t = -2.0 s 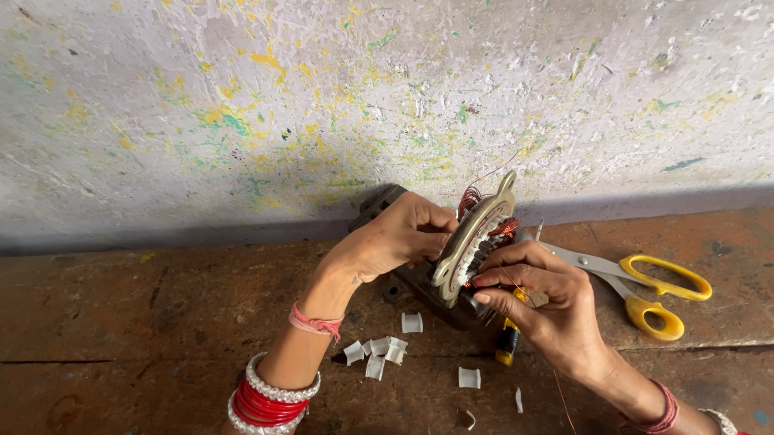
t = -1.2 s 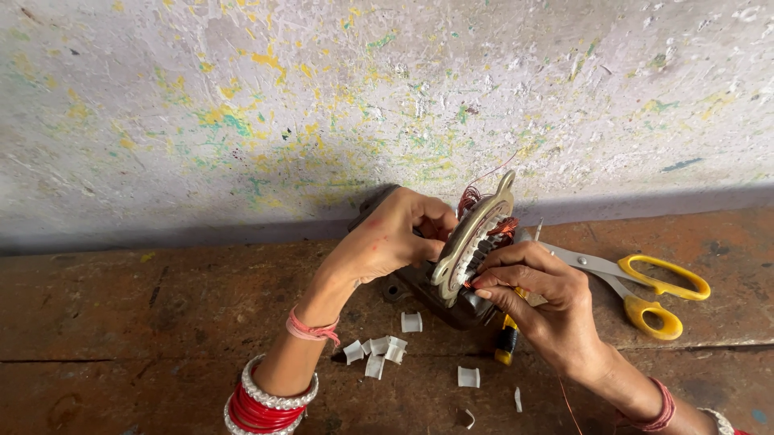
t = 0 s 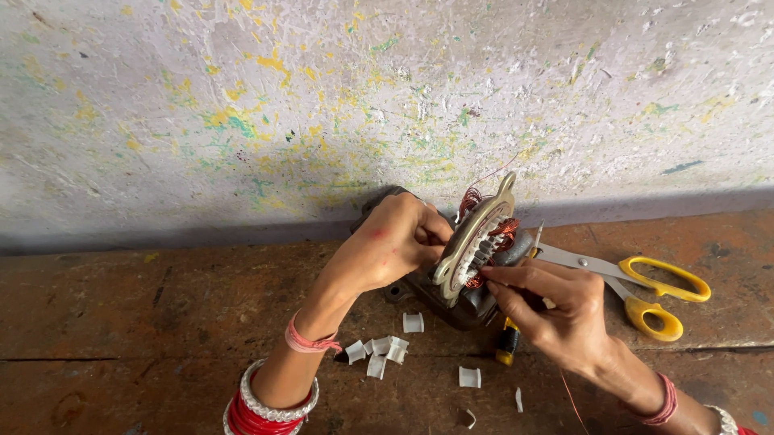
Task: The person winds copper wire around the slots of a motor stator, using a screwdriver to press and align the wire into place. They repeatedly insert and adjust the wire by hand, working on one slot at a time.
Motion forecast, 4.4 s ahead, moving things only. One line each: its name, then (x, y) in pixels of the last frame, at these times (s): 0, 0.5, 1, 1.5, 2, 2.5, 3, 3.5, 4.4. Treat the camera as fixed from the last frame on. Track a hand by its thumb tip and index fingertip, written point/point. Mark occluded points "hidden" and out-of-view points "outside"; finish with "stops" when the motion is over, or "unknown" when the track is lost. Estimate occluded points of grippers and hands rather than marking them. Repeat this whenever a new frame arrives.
left hand: (450, 260)/(456, 255) (447, 248)/(448, 239) (441, 255)/(441, 250) (441, 253)/(431, 255) (445, 254)/(432, 267) (448, 251)/(439, 252) (431, 257)/(444, 262) (479, 284)/(454, 256) (471, 285)/(452, 274)
right hand: (501, 288)/(491, 270) (501, 287)/(490, 269) (498, 281)/(487, 267) (507, 282)/(488, 269) (489, 297)/(480, 281) (503, 296)/(477, 284) (504, 296)/(477, 284) (512, 283)/(499, 271) (512, 316)/(507, 295)

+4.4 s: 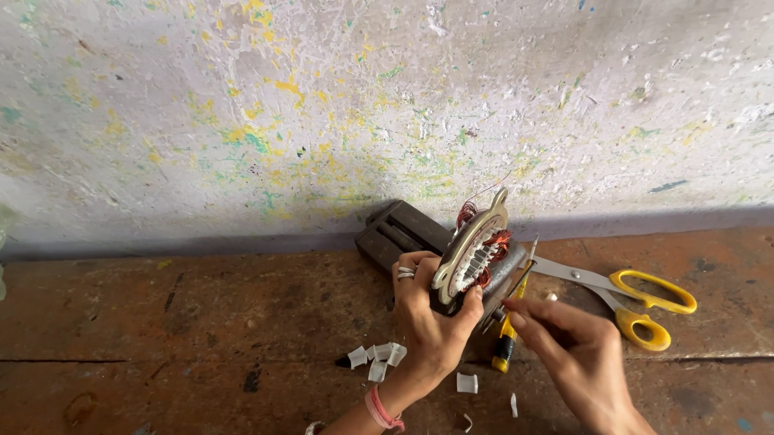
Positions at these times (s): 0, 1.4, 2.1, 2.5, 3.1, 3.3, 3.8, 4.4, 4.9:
right hand: (517, 324)/(512, 304) (568, 399)/(562, 386) (507, 261)/(514, 272) (539, 254)/(546, 282) (518, 257)/(534, 237) (504, 266)/(514, 246) (481, 313)/(500, 270) (482, 288)/(486, 255) (474, 285)/(481, 253)

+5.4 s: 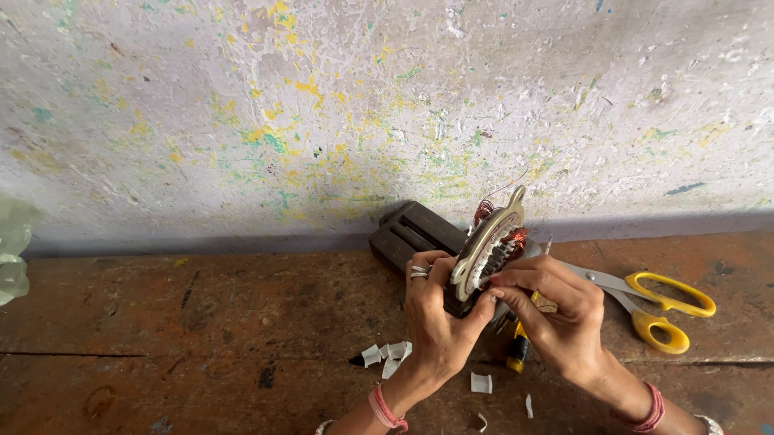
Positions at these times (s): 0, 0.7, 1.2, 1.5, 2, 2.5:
left hand: (496, 293)/(471, 277) (488, 302)/(469, 283) (447, 288)/(459, 272) (456, 248)/(456, 264) (468, 256)/(468, 259) (464, 250)/(463, 258)

